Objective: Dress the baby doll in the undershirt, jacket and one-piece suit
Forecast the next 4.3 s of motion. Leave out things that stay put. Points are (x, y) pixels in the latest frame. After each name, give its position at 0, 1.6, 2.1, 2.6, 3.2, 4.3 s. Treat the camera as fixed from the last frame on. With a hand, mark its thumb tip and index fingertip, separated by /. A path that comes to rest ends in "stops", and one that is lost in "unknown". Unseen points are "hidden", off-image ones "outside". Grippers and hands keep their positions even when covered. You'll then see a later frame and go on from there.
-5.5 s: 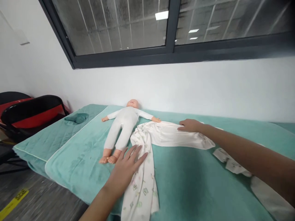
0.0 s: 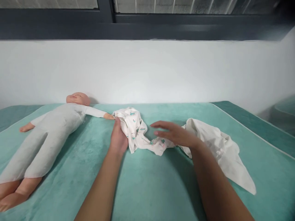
white printed baby jacket: (219, 149) (129, 152) (117, 164) (94, 189) outside (133, 164)
white one-piece suit with teal print: hidden (186, 144) (222, 163) (221, 160) stops
right hand: (159, 133)/(155, 127) (163, 140)/(156, 132) (199, 156)/(186, 143) outside unknown

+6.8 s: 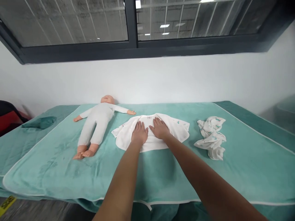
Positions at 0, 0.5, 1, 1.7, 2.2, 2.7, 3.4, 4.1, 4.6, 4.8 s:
left hand: (147, 128)/(143, 123) (146, 139)/(142, 132) (141, 152)/(141, 142) (136, 153)/(138, 149) (134, 152)/(134, 151) (133, 154)/(135, 155) (130, 156)/(135, 156) (128, 157)/(135, 156) stops
right hand: (150, 127)/(154, 120) (152, 132)/(155, 125) (159, 147)/(158, 137) (172, 147)/(171, 148) (173, 149)/(172, 150) (149, 133)/(151, 133) (144, 129)/(148, 122) (142, 130)/(141, 123) (135, 138)/(133, 133) (143, 130)/(143, 123)

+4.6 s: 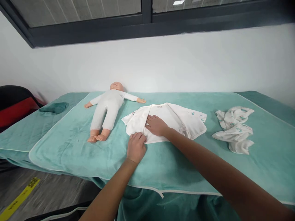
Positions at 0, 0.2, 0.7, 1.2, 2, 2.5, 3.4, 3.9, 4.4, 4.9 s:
baby doll: (111, 101) (111, 101) (111, 101) (111, 101) (111, 101) (109, 101) (147, 103) (170, 112) (166, 113) (168, 119)
white printed baby jacket: (162, 123) (162, 124) (161, 124) (161, 124) (182, 124) (182, 124) (182, 124) (182, 124) (182, 124) (149, 130)
left hand: (139, 143)/(145, 143) (139, 143)/(145, 143) (139, 143)/(145, 143) (139, 143)/(145, 143) (116, 127)/(117, 121) (110, 128)/(103, 122) (154, 146)/(146, 133) (179, 154)/(170, 140) (152, 128)/(153, 125) (145, 116)/(143, 116)
right hand: (146, 125)/(143, 121) (153, 118)/(154, 111) (161, 113)/(165, 107) (162, 117)/(165, 110) (152, 108)/(151, 105) (112, 89)/(115, 92) (151, 86)/(153, 89) (170, 95)/(165, 94) (162, 90)/(162, 89) (139, 109)/(137, 107)

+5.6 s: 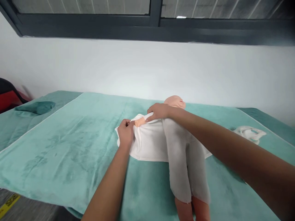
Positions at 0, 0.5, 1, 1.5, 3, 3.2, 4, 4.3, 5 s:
baby doll: (181, 135) (179, 131) (180, 127) (171, 127) (169, 123) (164, 125) (167, 130) (171, 129) (158, 127)
white printed baby jacket: (151, 141) (150, 140) (147, 140) (180, 146) (174, 141) (173, 140) (178, 130) (169, 122) (160, 127)
left hand: (133, 122)/(133, 125) (138, 120)/(138, 122) (139, 121)/(139, 119) (151, 104)/(152, 102) (172, 110)/(176, 110) (169, 112)/(174, 113) (182, 114)/(183, 112) (159, 105)/(161, 106) (153, 124)/(149, 121)
right hand: (147, 120)/(148, 116) (172, 105)/(170, 108) (187, 116)/(188, 113) (175, 122)/(180, 112) (183, 123)/(185, 123) (189, 120)/(192, 124) (195, 117)/(184, 107) (193, 141)/(172, 125) (172, 123)/(176, 130)

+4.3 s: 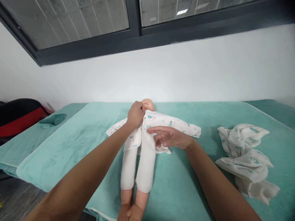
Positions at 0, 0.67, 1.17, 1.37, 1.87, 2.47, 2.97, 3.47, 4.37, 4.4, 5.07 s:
baby doll: (145, 135) (145, 131) (153, 122) stops
white printed baby jacket: (159, 125) (149, 130) (153, 119) (151, 119) (148, 119) (147, 121) (149, 120) (142, 115) (147, 118) (147, 118) (143, 117)
left hand: (143, 110)/(144, 111) (136, 129)/(136, 126) (140, 118)/(138, 116) (131, 121)/(129, 116) (123, 122)/(125, 123) (129, 122)/(132, 121) (136, 123)/(134, 126) (145, 129)/(146, 122) (143, 131)/(143, 129) (144, 133)/(144, 130) (138, 130)/(137, 134)
right hand: (162, 146)/(148, 130) (158, 127)/(164, 133) (163, 120)/(164, 116) (160, 126)/(164, 121) (155, 135)/(159, 136) (148, 108)/(155, 113) (150, 101)/(150, 104) (149, 129)/(149, 119) (148, 108)/(152, 108) (147, 107)/(152, 108) (147, 110)/(148, 109)

